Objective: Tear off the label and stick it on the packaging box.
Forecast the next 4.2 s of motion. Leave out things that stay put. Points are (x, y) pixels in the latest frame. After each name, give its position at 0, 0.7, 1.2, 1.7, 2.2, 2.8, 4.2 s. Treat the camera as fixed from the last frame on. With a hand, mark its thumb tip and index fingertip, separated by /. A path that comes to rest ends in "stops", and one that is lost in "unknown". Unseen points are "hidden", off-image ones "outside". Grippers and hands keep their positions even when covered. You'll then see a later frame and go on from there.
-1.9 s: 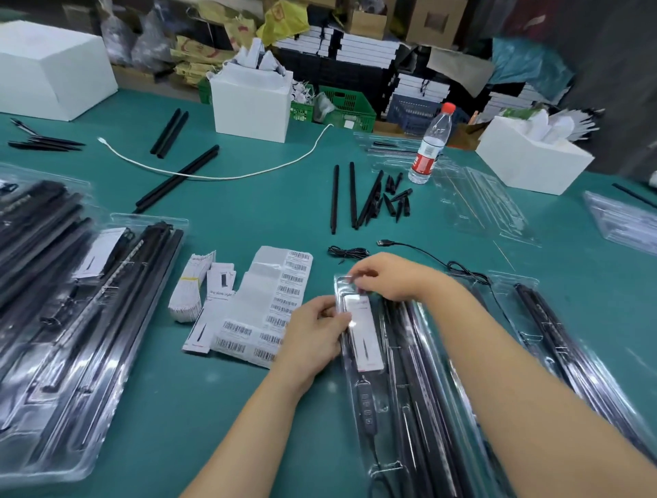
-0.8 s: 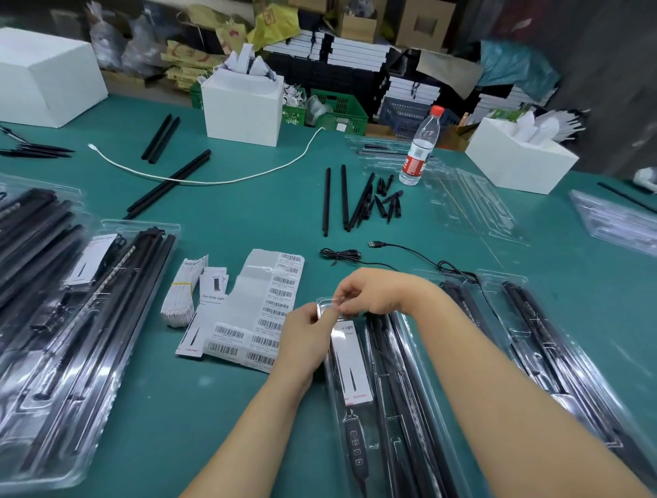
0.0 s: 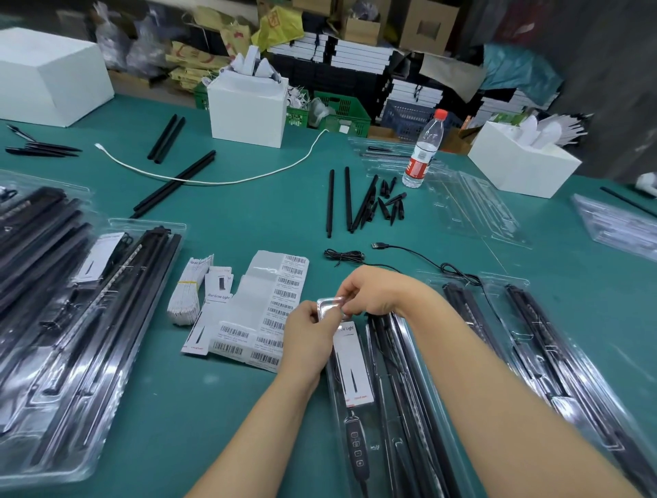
clear blister package with black rods and white card: (391, 413) (390, 413) (391, 412) (396, 395) (379, 379) (378, 326) (361, 339)
left hand: (339, 309)/(328, 321) (337, 303)/(333, 319) (334, 301)/(330, 314) (340, 292)/(355, 302) (330, 296)/(354, 289) (350, 299)/(324, 276) (344, 321)/(354, 306)
right hand: (346, 311)/(338, 314) (346, 307)/(340, 312) (338, 306)/(340, 309) (345, 284)/(344, 287) (332, 301)/(339, 286) (372, 251)/(359, 249) (358, 323)/(360, 300)

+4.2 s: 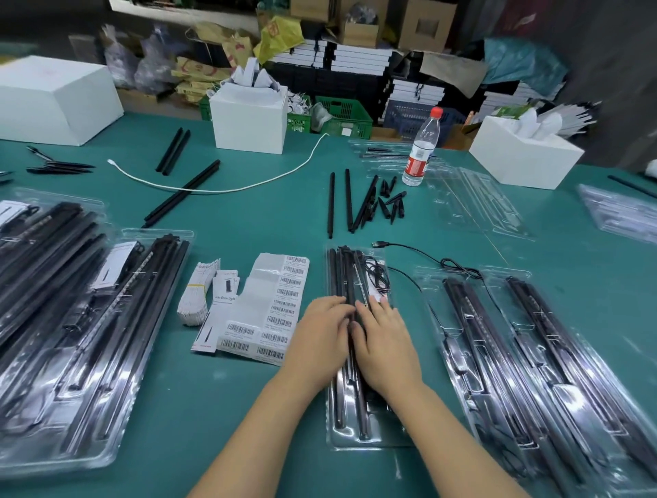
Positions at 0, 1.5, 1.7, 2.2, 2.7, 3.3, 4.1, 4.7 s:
white barcode label sheet: (268, 306) (264, 286) (262, 283) (258, 288) (259, 289) (283, 295) (268, 293) (268, 293)
small barcode sticker: hidden hidden hidden hidden hidden (308, 297) (275, 327) (252, 302)
left hand: (343, 316)/(353, 302) (258, 319)/(258, 287) (263, 323)/(270, 297) (267, 325)/(281, 285) (279, 323)/(276, 285) (247, 314)/(246, 278) (266, 315)/(266, 311) (241, 296)/(238, 296)
right hand: (357, 318)/(360, 297) (285, 324)/(281, 309) (278, 329)/(275, 312) (286, 323)/(280, 318) (289, 322)/(283, 321) (317, 298)/(308, 296) (278, 333)/(279, 327) (338, 361)/(340, 321)

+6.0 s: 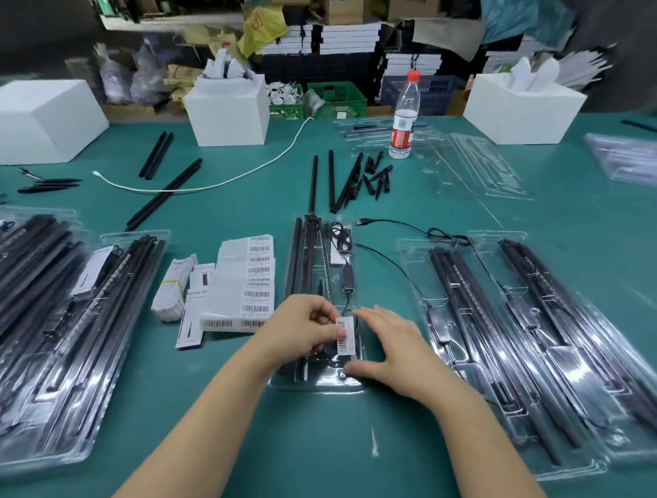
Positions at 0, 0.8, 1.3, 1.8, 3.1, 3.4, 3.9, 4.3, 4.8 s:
left hand: (346, 333)/(338, 326) (347, 333)/(340, 329) (347, 332)/(341, 329) (346, 333)/(339, 330) (353, 349)/(342, 315) (356, 336)/(335, 310) (358, 333)/(338, 313) (363, 345)/(344, 314) (357, 354)/(341, 316)
right hand: (340, 365)/(350, 304) (340, 365)/(350, 304) (339, 366)/(350, 305) (345, 346)/(352, 304) (344, 350)/(352, 303) (345, 354)/(352, 304) (345, 364)/(352, 303) stops

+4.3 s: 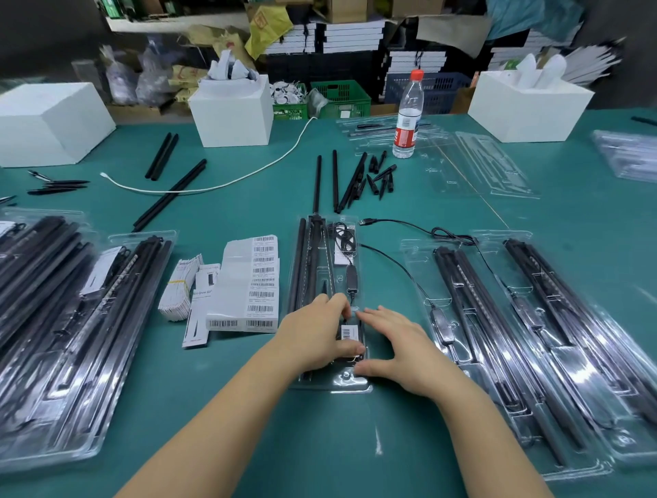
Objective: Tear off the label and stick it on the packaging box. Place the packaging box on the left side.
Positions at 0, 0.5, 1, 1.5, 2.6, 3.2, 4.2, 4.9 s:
clear blister package with black rods and white card: (328, 290) (328, 290) (328, 289) (326, 294) (331, 278) (139, 211) (68, 330) (95, 323)
small barcode sticker: (350, 337) (349, 338) (349, 343) (350, 341) (361, 328) hidden hidden hidden
clear blister package with black rods: (486, 343) (486, 343) (486, 343) (486, 343) (486, 343) (486, 343) (486, 343) (426, 373)
left hand: (367, 345)/(347, 314) (361, 353)/(345, 315) (358, 335)/(341, 316) (313, 286)/(302, 276) (327, 262)/(340, 242) (121, 272)/(135, 216) (165, 298)/(138, 263) (320, 308)/(323, 291)
right hand: (350, 365)/(355, 303) (350, 365)/(355, 303) (350, 367)/(355, 304) (357, 338)/(354, 305) (369, 317)/(368, 309) (367, 323)/(366, 311) (382, 308)/(379, 297) (344, 370)/(365, 316)

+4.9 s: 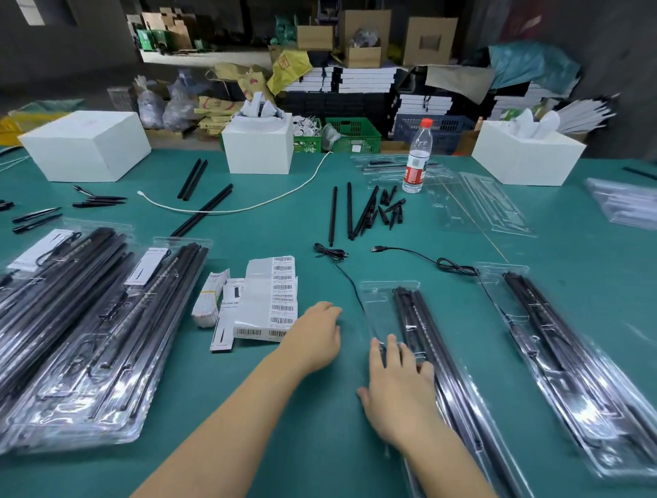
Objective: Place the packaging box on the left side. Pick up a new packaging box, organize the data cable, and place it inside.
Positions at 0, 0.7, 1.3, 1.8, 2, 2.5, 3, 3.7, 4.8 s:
clear blister package with black rods: (431, 385) (420, 366) (414, 360) (393, 363) stops
coiled black data cable: (331, 252) (339, 253) (324, 259) (297, 292) (285, 287) (292, 287) (298, 287) (305, 288) (291, 294)
left hand: (335, 323)/(338, 309) (320, 268)/(335, 244) (322, 264)/(311, 259) (318, 305)/(317, 304) (307, 297)/(307, 290) (309, 293)/(313, 294) (311, 293)/(316, 291) (312, 294)/(323, 306) (307, 296)/(305, 311)
right hand: (356, 380)/(376, 332) (353, 314)/(359, 296) (355, 313)/(358, 294) (353, 303)/(353, 293) (327, 287)/(318, 274) (314, 306)/(313, 313) (317, 311)/(314, 307) (317, 312)/(312, 309) (346, 329)/(343, 324)

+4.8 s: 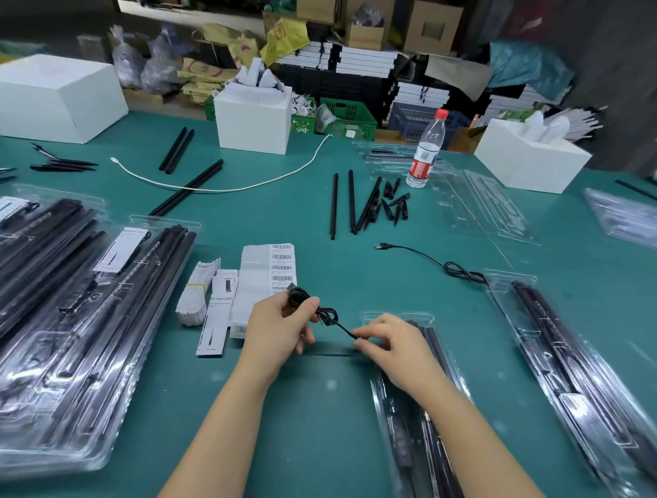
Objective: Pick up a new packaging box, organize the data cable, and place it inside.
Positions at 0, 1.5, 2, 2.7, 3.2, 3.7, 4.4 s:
clear blister package with black rods: (421, 406) (421, 406) (421, 406) (421, 410) (420, 417) (420, 411) (427, 418)
coiled black data cable: (311, 307) (350, 340) (353, 343) (348, 344) (350, 343) (351, 345) (362, 341)
left hand: (313, 298)/(310, 316) (355, 337)/(361, 335) (364, 340)/(363, 334) (355, 336)/(352, 338) (357, 336)/(354, 341) (357, 335)/(353, 341) (360, 335)/(366, 331)
right hand: (354, 338)/(349, 331) (359, 317)/(353, 316) (359, 315)/(355, 312) (386, 302)/(377, 314) (360, 368)/(380, 325) (368, 382)/(385, 330) (379, 379)/(388, 327)

